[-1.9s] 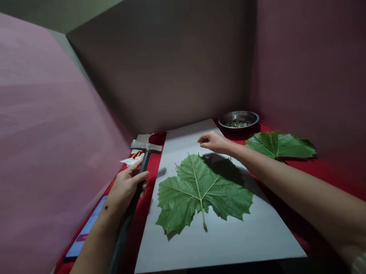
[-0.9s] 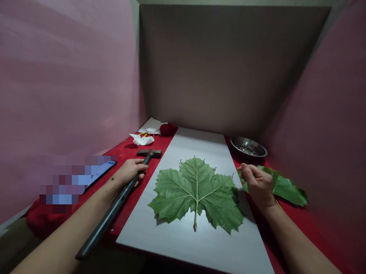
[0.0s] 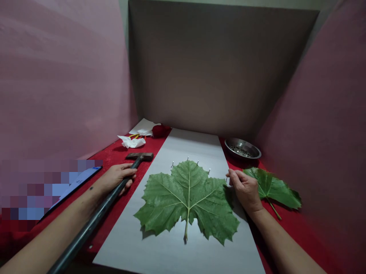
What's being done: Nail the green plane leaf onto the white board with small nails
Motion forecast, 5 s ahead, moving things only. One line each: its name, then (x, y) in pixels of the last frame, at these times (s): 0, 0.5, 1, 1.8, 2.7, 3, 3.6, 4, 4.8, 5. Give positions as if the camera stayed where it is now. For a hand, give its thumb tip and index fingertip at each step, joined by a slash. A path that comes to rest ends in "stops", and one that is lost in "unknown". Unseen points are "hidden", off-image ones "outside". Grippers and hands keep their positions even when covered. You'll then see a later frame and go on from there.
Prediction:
left hand: (139, 169)/(138, 172) (140, 169)/(136, 174) (141, 170)/(136, 175) (141, 170)/(136, 174) (138, 174)/(138, 172) (131, 175)/(134, 170) (146, 172)/(145, 170) (188, 190)/(192, 188) (194, 196)/(192, 187) (193, 196)/(192, 186)
right hand: (231, 171)/(227, 179) (228, 174)/(227, 181) (195, 186)/(188, 188) (195, 192)/(190, 191) (196, 192)/(189, 189) (195, 191)/(188, 189) (196, 191)/(189, 189) (198, 193)/(191, 191) (209, 204)/(201, 201) (211, 203)/(203, 202)

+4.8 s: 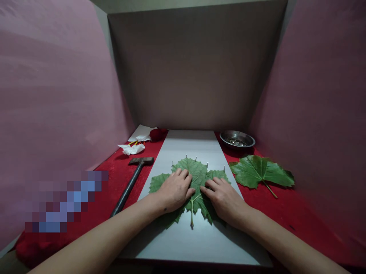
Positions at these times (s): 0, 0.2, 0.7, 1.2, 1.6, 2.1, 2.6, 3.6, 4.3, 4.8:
small metal nail: hidden hidden hidden hidden hidden hidden hidden (200, 160) (181, 159) (179, 161)
right hand: (209, 194)/(202, 193) (211, 193)/(203, 193) (240, 141)/(235, 141) (234, 144)/(232, 142) (240, 140)/(239, 141) (240, 138)/(241, 139) (236, 136)/(239, 134) (202, 155)/(206, 153) (181, 157)/(181, 156) (180, 160)/(180, 159)

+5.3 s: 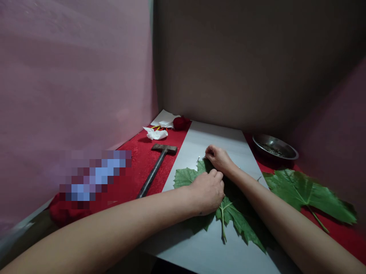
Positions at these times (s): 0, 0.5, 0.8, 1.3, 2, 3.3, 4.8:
left hand: (224, 194)/(218, 186) (224, 193)/(219, 186) (224, 195)/(219, 187) (224, 194)/(219, 186) (225, 194)/(220, 186) (229, 199)/(219, 186) (156, 170)/(156, 166)

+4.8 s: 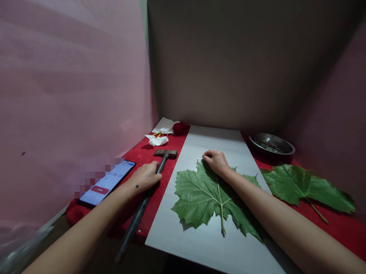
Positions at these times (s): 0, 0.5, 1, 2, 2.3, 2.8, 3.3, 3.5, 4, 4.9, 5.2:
hammer with dark handle: (156, 176) (158, 171) (158, 172) (164, 165) (188, 159) (189, 152) (192, 159) (191, 153) (191, 154) (193, 158) (189, 155)
left hand: (159, 174)/(158, 170) (162, 171)/(160, 167) (162, 170)/(159, 168) (173, 171)/(170, 167) (187, 166)/(192, 153) (187, 163)/(192, 146) (186, 166)/(192, 148) (188, 163)/(194, 144) (188, 165)/(194, 146) (188, 167)/(193, 149) (187, 164)/(191, 145)

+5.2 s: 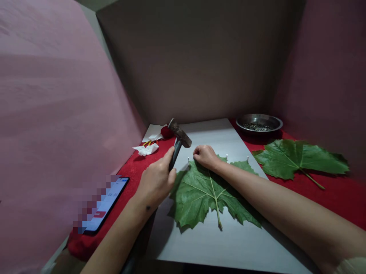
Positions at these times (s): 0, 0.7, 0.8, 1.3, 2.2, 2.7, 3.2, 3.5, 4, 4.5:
hammer with dark handle: (173, 158) (153, 173) (152, 177) (149, 179) stops
left hand: (173, 168)/(173, 148) (159, 171)/(158, 160) (157, 171)/(157, 163) (200, 183)/(200, 166) (208, 180)/(205, 167) (206, 175)/(208, 163) (206, 177)/(208, 164) (206, 175)/(208, 164) (169, 155)/(172, 153) (155, 158)/(157, 156)
right hand: (196, 155)/(193, 155) (200, 153)/(195, 152) (200, 153)/(195, 152) (200, 152)/(194, 151) (211, 152)/(206, 155) (221, 177)/(214, 176) (220, 184)/(212, 174) (213, 190)/(209, 180) (212, 189)/(211, 181) (217, 177)/(210, 167)

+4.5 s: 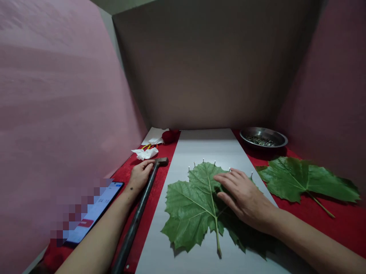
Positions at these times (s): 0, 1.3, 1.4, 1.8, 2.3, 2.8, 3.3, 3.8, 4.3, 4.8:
right hand: (220, 193)/(212, 181) (221, 211)/(209, 198) stops

